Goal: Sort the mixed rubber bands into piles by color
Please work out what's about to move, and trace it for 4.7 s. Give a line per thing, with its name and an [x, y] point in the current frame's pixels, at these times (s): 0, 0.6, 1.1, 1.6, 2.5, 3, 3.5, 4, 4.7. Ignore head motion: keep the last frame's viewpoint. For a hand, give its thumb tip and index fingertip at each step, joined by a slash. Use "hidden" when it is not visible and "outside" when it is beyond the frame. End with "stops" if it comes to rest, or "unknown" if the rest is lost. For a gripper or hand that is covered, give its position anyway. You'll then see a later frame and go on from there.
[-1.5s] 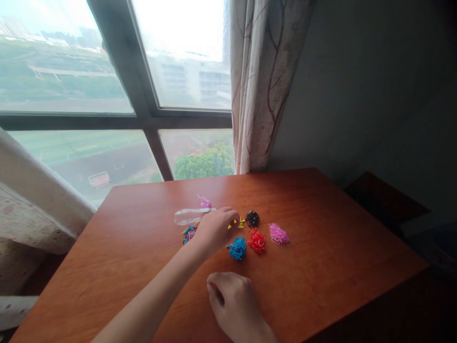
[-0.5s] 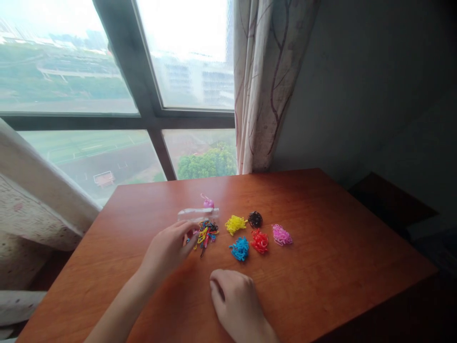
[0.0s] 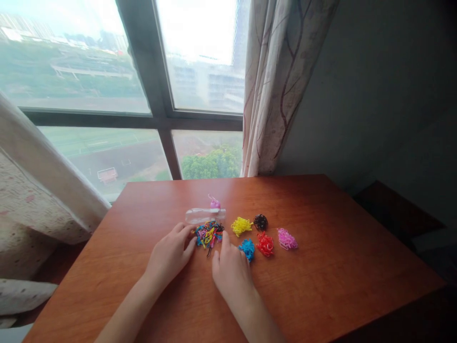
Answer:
tangle of mixed-color rubber bands: [208, 235] [204, 243] [204, 247] [205, 247] stops
blue rubber band: hidden hidden hidden [219, 250] [250, 250] [248, 252] [232, 257] [234, 256] hidden
yellow rubber band: hidden hidden hidden [219, 254] [225, 261] stops
left hand: [194, 237]/[197, 231] [198, 250]/[203, 245] [196, 257]/[202, 243] [196, 254]/[200, 249] [195, 256]/[198, 253] [195, 252]/[197, 251] [219, 269]/[226, 270] [199, 259]/[204, 260] [216, 271]/[222, 269]
right hand: [220, 254]/[224, 233] [216, 251]/[214, 242] [219, 263]/[213, 255] [218, 258]/[215, 247] [254, 253]/[250, 255] [252, 255]/[248, 258] [233, 263]/[229, 267] [254, 255]/[250, 256] [236, 272]/[227, 259]

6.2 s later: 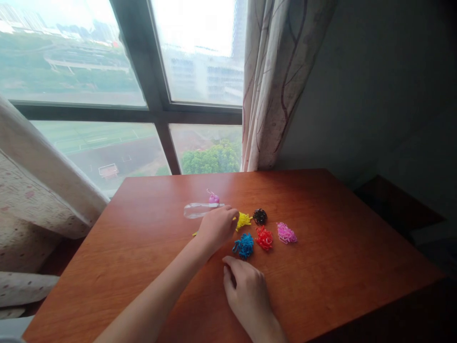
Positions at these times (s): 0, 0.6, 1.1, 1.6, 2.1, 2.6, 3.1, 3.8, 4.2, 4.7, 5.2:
pink rubber band: hidden [215, 245] [209, 251] [207, 254] [207, 255] [207, 254] [208, 251] [209, 255] [283, 235] [294, 225] [292, 226]
left hand: [233, 219]/[235, 224] [204, 235]/[207, 233] [192, 248]/[195, 247] [193, 251]/[197, 251] [196, 254]/[202, 252] [199, 258]/[206, 258] [195, 258]/[204, 257] stops
right hand: [232, 269]/[222, 263] [227, 268]/[220, 263] [215, 256]/[211, 259] [215, 258]/[210, 262] [215, 258]/[209, 262] [215, 260]/[207, 261] [217, 256]/[210, 252] [219, 258]/[211, 259] [286, 239]/[285, 239] [299, 229]/[297, 228] [296, 228]/[292, 227]

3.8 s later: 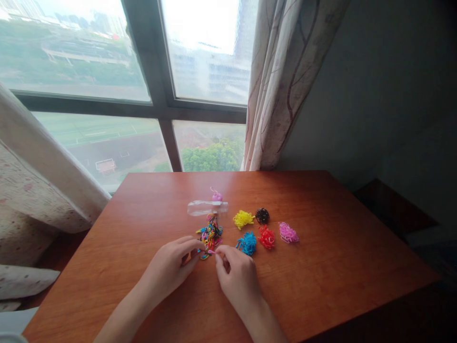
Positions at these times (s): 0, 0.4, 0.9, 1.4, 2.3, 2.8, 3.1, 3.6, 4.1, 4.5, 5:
pink rubber band: [213, 252] [286, 234] [296, 225] [294, 226] hidden hidden hidden hidden hidden hidden hidden
black rubber band: [204, 251] [201, 250] [201, 250] [202, 249] [263, 209] [262, 209] hidden hidden hidden hidden hidden
left hand: [196, 254]/[206, 255] [195, 253]/[204, 256] [195, 254]/[205, 255] [198, 253]/[205, 255] [261, 211]/[262, 213] [261, 209]/[262, 209] [242, 215]/[244, 216] [195, 243]/[197, 239] [196, 252]/[198, 252] [194, 259]/[197, 264] [194, 259]/[197, 261]
right hand: [222, 255]/[214, 256] [288, 239]/[287, 238] [301, 229]/[298, 228] [297, 228]/[293, 226] [218, 273]/[209, 276] [217, 275]/[210, 280] [218, 273]/[210, 274] [217, 261]/[213, 255] [219, 253]/[214, 253] stops

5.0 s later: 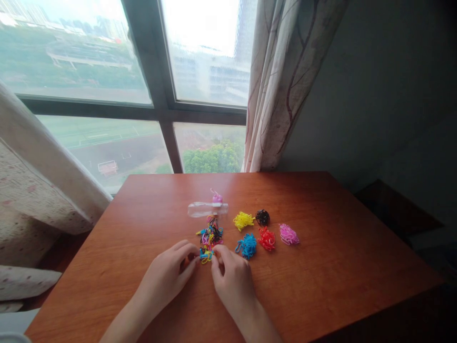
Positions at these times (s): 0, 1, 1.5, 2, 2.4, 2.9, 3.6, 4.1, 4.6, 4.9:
blue rubber band: [204, 255] [232, 236] hidden hidden hidden hidden hidden hidden hidden hidden
red rubber band: hidden hidden [216, 250] [220, 244] [219, 253] [261, 243] [268, 236] hidden hidden hidden
left hand: [194, 260]/[197, 263] [228, 238]/[232, 239] [198, 246]/[202, 245] [198, 246]/[202, 244] [198, 247]/[204, 247] [198, 249]/[204, 247] [199, 250]/[204, 248] [200, 239]/[203, 238] [204, 238]/[206, 240] [204, 238]/[206, 238]
right hand: [218, 258]/[211, 254] [223, 268]/[214, 271] [221, 257]/[216, 256] [227, 248]/[221, 253] [227, 255]/[223, 260] [261, 249]/[257, 252] [272, 239]/[267, 237] [227, 264]/[217, 264] [227, 267]/[218, 269] [226, 267]/[218, 270]

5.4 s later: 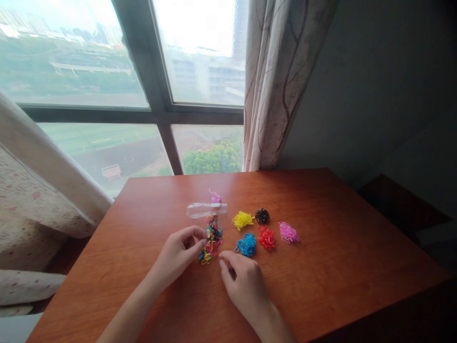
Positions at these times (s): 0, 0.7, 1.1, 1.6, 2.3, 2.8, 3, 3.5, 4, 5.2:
black rubber band: hidden hidden [215, 254] [239, 233] [222, 243] [218, 248] [221, 249] [268, 214] hidden hidden
red rubber band: hidden hidden hidden hidden [216, 246] [215, 246] [212, 245] [207, 243] [219, 246] [265, 229]
left hand: [207, 241]/[207, 243] [198, 242]/[201, 243] [196, 246]/[200, 247] [196, 248]/[201, 247] [210, 252]/[213, 249] [209, 251]/[212, 252] [206, 249]/[209, 250] [206, 247]/[206, 249] [215, 251]/[220, 256] [262, 230]/[263, 233]
right hand: [226, 263]/[217, 260] [223, 254]/[219, 253] [220, 258]/[218, 261] [245, 237]/[241, 238] [227, 247]/[223, 249] [224, 251]/[219, 254] [228, 253]/[223, 257] [272, 216]/[269, 217] [268, 233]/[263, 232] [265, 263]/[255, 263]

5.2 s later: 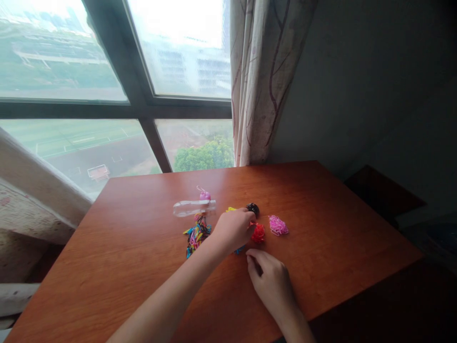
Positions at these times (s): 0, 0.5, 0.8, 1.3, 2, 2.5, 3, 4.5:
yellow rubber band: hidden [194, 259] [194, 259] [196, 258] [196, 257] [197, 259] [200, 259] [226, 211]
left hand: [251, 226]/[252, 228] [187, 248]/[190, 248] [189, 260]/[194, 260] [190, 261]/[195, 262] [192, 260]/[197, 262] [189, 261]/[196, 262] [192, 264]/[201, 263] [225, 213]/[228, 211]
right hand: [254, 258]/[245, 258] [237, 261]/[229, 264] [220, 264]/[213, 269] [217, 262]/[210, 266] [218, 263]/[209, 266] [217, 263]/[209, 263] [215, 263]/[208, 258] [217, 265]/[209, 265]

